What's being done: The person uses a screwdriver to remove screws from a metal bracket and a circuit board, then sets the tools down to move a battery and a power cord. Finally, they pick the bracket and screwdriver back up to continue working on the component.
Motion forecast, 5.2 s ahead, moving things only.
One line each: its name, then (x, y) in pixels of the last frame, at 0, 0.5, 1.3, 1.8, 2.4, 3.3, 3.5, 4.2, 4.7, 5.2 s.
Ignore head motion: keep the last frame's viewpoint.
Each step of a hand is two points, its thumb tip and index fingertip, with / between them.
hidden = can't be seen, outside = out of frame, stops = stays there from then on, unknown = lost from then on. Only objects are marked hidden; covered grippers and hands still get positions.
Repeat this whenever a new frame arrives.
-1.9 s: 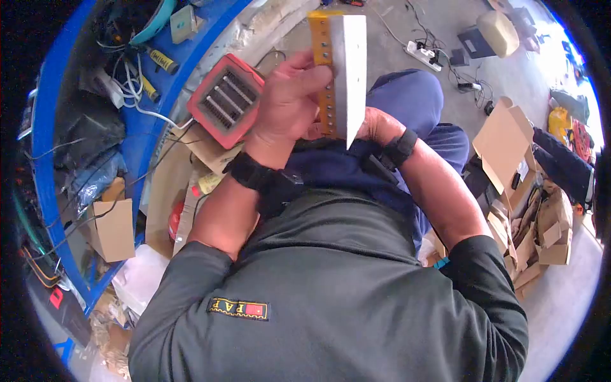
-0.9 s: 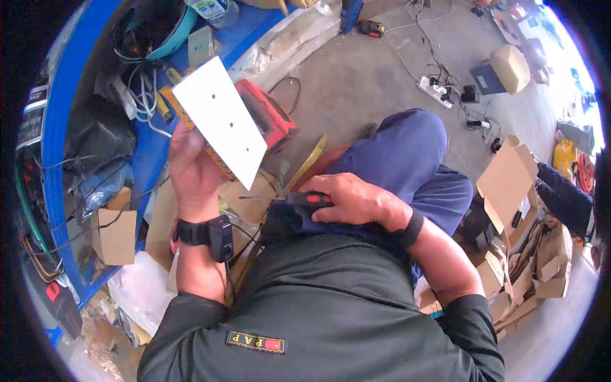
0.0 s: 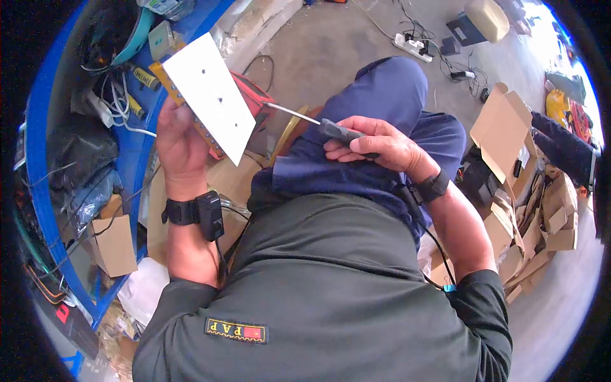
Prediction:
metal bracket with yellow circuit strips: (206, 99) (219, 106) (255, 62) (327, 12) outside hidden hidden outside outside (521, 15)
black and red screwdriver: (336, 131) (382, 115) (422, 104) (458, 78) (522, 61) (557, 68) (534, 44) (507, 84) (515, 88) (516, 43)
left hand: (178, 110)/(192, 78) (192, 117)/(203, 86) (238, 58)/(240, 38) (314, 5)/outside unknown
right hand: (352, 143)/(331, 130) (396, 129)/(376, 117) (437, 119)/(415, 104) (476, 86)/(452, 82) (536, 72)/(517, 61) (570, 79)/(551, 68) (555, 63)/(530, 48) (522, 96)/(507, 90) (527, 98)/(514, 95) (543, 72)/(512, 46)

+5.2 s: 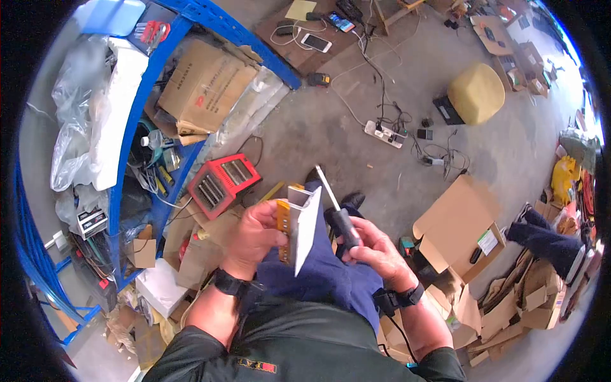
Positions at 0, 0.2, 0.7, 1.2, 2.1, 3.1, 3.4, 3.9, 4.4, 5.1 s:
metal bracket with yellow circuit strips: (301, 227) (309, 204) (299, 124) (300, 125) hidden (273, 165) stops
black and red screwdriver: (342, 222) (329, 213) (321, 140) (314, 122) hidden (290, 154) stops
black and yellow tool battery: (319, 79) (319, 79) (319, 79) (319, 79) (332, 108) stops
left hand: (285, 242)/(293, 203) (298, 220)/(304, 184) (291, 128)/(298, 122) (294, 129)/(289, 127) unknown
right hand: (353, 253)/(347, 219) (333, 236)/(325, 200) (326, 151)/(314, 137) (327, 92)/(326, 76) (342, 109)/(327, 102) (323, 105)/(319, 97) (320, 105)/(315, 96) (312, 101)/(305, 91) (312, 97)/(307, 90) (313, 86)/(305, 84)

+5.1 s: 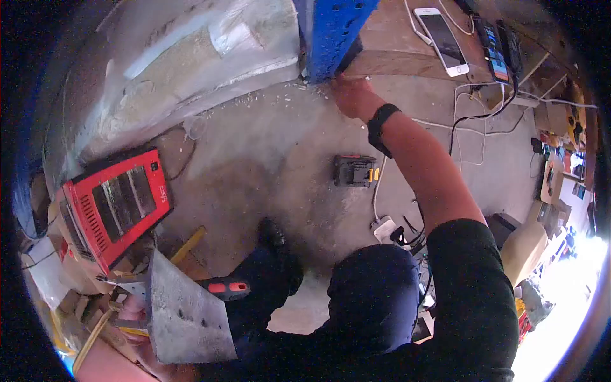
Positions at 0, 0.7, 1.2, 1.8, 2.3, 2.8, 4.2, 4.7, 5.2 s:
metal bracket with yellow circuit strips: (187, 315) (179, 301) (180, 298) (177, 300) (176, 303) (190, 287) (173, 285) (177, 288) (187, 284)
black and red screwdriver: (221, 287) (216, 279) (219, 275) (218, 276) (218, 278) (238, 270) (220, 268) (218, 269) (229, 269)
black and yellow tool battery: (355, 171) (355, 171) (355, 171) (355, 171) (355, 171) (366, 168) (400, 177) stops
left hand: (159, 335)/(137, 297) (161, 327)/(140, 288) (165, 326)/(141, 288) (166, 327)/(140, 288) (158, 324)/(133, 284) (166, 321)/(144, 280) (174, 316)/(135, 285) (171, 320)/(134, 291) (180, 318)/(150, 274)
right hand: (345, 97)/(332, 83) (321, 91)/(322, 68) (330, 88)/(329, 68) (332, 102)/(340, 78) (375, 118)/(379, 99) (372, 182)/(373, 154) (428, 132)/(430, 132) (424, 129)/(425, 127) (377, 140)/(376, 137)

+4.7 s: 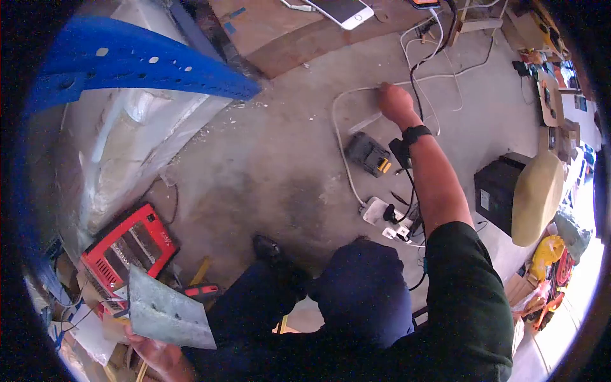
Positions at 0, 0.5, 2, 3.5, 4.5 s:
metal bracket with yellow circuit strips: (166, 311) (167, 307) (203, 285) (277, 303) (265, 302)
black and red screwdriver: (196, 291) (198, 290) hidden (282, 95) (274, 83)
left hand: (162, 336)/(138, 319) (162, 332)/(143, 304) (196, 297)/(181, 248) (274, 337)/(250, 275) (265, 339)/(232, 277)
right hand: (380, 95)/(382, 92) (332, 125)/(331, 122) (223, 243)/(211, 245) (281, 110)/(293, 102) (283, 94)/(285, 87)

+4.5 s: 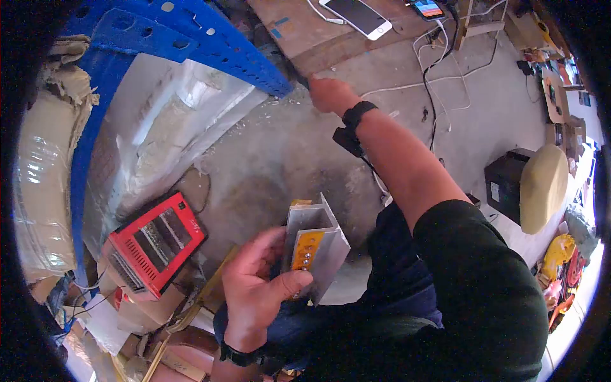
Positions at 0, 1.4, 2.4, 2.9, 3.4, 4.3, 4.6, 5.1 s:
metal bracket with yellow circuit strips: (315, 246) (320, 266) (300, 275) (312, 275) (316, 274) (349, 250) (378, 244) (405, 340)
black and red screwdriver: (307, 83) (304, 124) (317, 137) (322, 136) (325, 124) (357, 116) (440, 161) (499, 292)
left hand: (314, 279)/(286, 228) (318, 290)/(300, 238) (301, 304)/(284, 252) (313, 304)/(296, 252) (315, 302)/(300, 249) (342, 272)/(330, 217) (374, 254)/(368, 207) (411, 348)/(406, 305)
right hand: (315, 92)/(317, 87) (308, 135)/(315, 135) (317, 147)/(324, 147) (322, 143)/(331, 145) (329, 131)/(335, 127) (377, 116)/(373, 120) (470, 171)/(453, 163) (521, 310)/(503, 288)

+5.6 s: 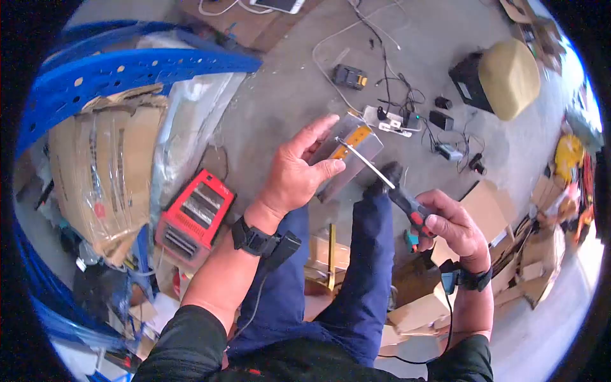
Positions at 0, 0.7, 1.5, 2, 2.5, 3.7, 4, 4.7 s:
metal bracket with yellow circuit strips: (346, 155) (377, 265) (377, 252) (382, 218) (379, 222) (354, 280) (348, 278) (350, 271)
black and red screwdriver: (404, 203) (390, 300) (390, 287) (402, 239) (406, 234) (418, 221) (343, 197) (311, 184)
left hand: (343, 167)/(335, 120) (377, 265)/(380, 251) (377, 250)/(385, 227) (389, 199)/(395, 180) (383, 203)/(386, 192) (377, 272)/(372, 271) (368, 267)/(363, 266) (370, 255)/(363, 254)
right hand: (427, 217)/(415, 207) (395, 316)/(393, 301) (395, 301)/(392, 284) (410, 253)/(401, 234) (416, 246)/(405, 230) (426, 228)/(417, 219) (344, 205)/(346, 197) (310, 190)/(315, 185)

